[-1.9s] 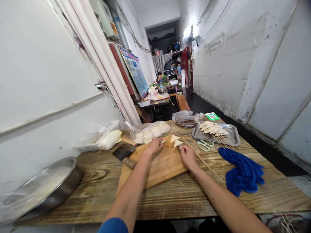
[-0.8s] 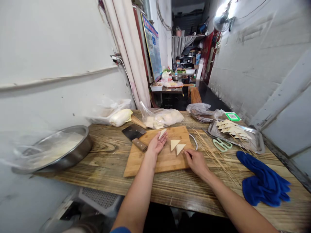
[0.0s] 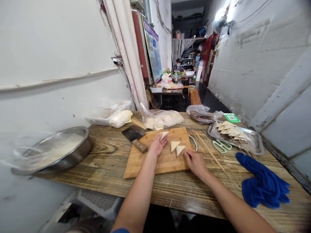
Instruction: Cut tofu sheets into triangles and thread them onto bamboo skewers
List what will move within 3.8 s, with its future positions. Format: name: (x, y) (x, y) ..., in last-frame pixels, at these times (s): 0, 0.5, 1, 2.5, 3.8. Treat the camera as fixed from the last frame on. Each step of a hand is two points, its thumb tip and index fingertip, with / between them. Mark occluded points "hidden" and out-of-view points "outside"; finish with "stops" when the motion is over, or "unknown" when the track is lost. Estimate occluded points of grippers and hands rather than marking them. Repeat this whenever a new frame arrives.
bamboo skewer with tofu triangles: (177, 148) (178, 147) (178, 146) (177, 145) (236, 134)
left hand: (162, 134)/(164, 133) (165, 134)/(166, 134) (167, 135)/(168, 134) (167, 134)/(170, 134) (170, 138)/(170, 137)
right hand: (186, 153)/(183, 156) (186, 154)/(183, 157) (186, 153)/(182, 155) (184, 153)/(180, 153) (243, 134)/(243, 135)

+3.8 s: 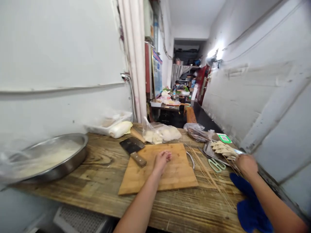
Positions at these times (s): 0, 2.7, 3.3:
clear plastic bag of tofu: (161, 133) (170, 134) (166, 136)
fanned stack of tofu sheets: hidden (161, 130) (171, 160)
left hand: (169, 152)/(170, 151) (163, 127)/(165, 130) (174, 159)/(168, 157)
right hand: (235, 153)/(234, 155) (185, 133)/(181, 133) (185, 140)/(183, 139)

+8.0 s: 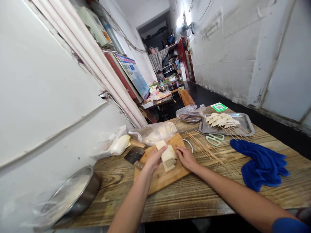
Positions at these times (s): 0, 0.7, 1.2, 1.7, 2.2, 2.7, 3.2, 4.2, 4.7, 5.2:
cleaver with wooden handle: (135, 158) (135, 158) (135, 158) (133, 157) (179, 130) (203, 135) (205, 139) (160, 167) stops
fanned stack of tofu sheets: (170, 162) (171, 152) (165, 155) (164, 158) (168, 154) (168, 151) (161, 152) stops
small stack of tofu sheets: hidden hidden hidden hidden hidden hidden (172, 142) (147, 177) stops
left hand: (167, 147)/(169, 149) (171, 156)/(166, 150) (143, 179)/(140, 171) (146, 204)/(147, 193) (178, 165)/(169, 151) (174, 160)/(170, 149) (179, 149)/(180, 148) (144, 189)/(147, 179) stops
right hand: (179, 151)/(175, 150) (178, 153)/(175, 149) (164, 167)/(158, 163) (127, 167)/(126, 167) (174, 157)/(180, 157) (201, 155)/(207, 159) (204, 164)/(211, 169) (162, 172)/(169, 173) (161, 168)/(166, 169) (161, 170)/(168, 170)

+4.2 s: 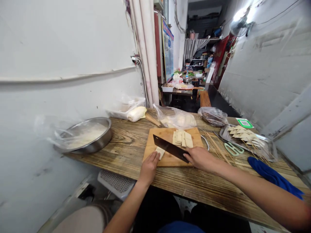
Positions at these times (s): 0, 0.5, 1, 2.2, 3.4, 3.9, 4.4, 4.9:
cleaver with wooden handle: (173, 149) (172, 149) (171, 150) (227, 157) (198, 160) (198, 162) (198, 162) (221, 152)
small stack of tofu sheets: (160, 152) (160, 153) (159, 154) (160, 145) stops
small stack of tofu sheets: hidden hidden hidden (188, 142) (181, 160) (181, 161) (182, 162) (184, 155)
left hand: (156, 160)/(160, 153) (155, 161)/(160, 154) (154, 161)/(159, 153) (192, 152)/(195, 147) (183, 166)/(183, 156) (185, 165)/(183, 156) (185, 164)/(182, 156) (178, 163)/(177, 153)
right hand: (185, 154)/(188, 157) (182, 150)/(185, 153) (182, 152)/(186, 155) (245, 169)/(251, 182) (215, 166)/(219, 174) (214, 167)/(217, 175) (210, 166)/(216, 173) (233, 163)/(240, 176)

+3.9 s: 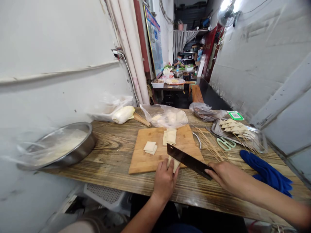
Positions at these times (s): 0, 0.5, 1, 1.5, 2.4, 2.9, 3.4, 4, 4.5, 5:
cleaver with wooden handle: (191, 162) (189, 162) (214, 150) (227, 164) (229, 168) (226, 167) (201, 164) (183, 161) (180, 158) (179, 157)
fanned stack of tofu sheets: (170, 137) (170, 137) (170, 137) (170, 137) (170, 134) (174, 131) (167, 137) stops
small stack of tofu sheets: (173, 163) (174, 164) (176, 156) (184, 153) (184, 143) stops
left hand: (177, 168)/(175, 159) (176, 168)/(174, 159) (170, 166)/(168, 156) (186, 160)/(185, 148) (185, 136)/(179, 134) (177, 133)/(172, 132) (167, 160)/(163, 159) (169, 163)/(164, 156) (167, 163)/(163, 156) (166, 164)/(162, 156)
right hand: (207, 169)/(211, 177) (203, 168)/(209, 175) (226, 164)/(234, 176) (238, 179)/(244, 195) (238, 184)/(242, 198) (234, 183)/(237, 197) (214, 179)/(217, 190) (198, 168)/(201, 174) (194, 163)/(199, 168) (192, 161)/(198, 166)

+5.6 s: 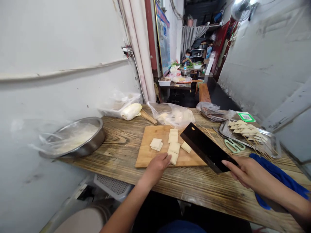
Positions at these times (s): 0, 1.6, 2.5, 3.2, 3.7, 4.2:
cleaver with wooden handle: (210, 150) (221, 170) (180, 162) (179, 163) (228, 170) (239, 175)
fanned stack of tofu sheets: (173, 136) (172, 133) (165, 162) (164, 161) (168, 153) (166, 151)
small stack of tofu sheets: (173, 153) (181, 149) (181, 149) (181, 149) (181, 149) hidden
left hand: (170, 162)/(173, 157) (170, 134)/(168, 135) (159, 175)/(164, 165) (158, 175)/(162, 164) (164, 159)/(171, 152) (190, 157)/(188, 149)
right hand: (222, 162)/(229, 171) (235, 189)/(242, 204) (196, 168)/(201, 173) (196, 169)/(201, 174) (244, 188)/(253, 202) (255, 196)/(263, 213)

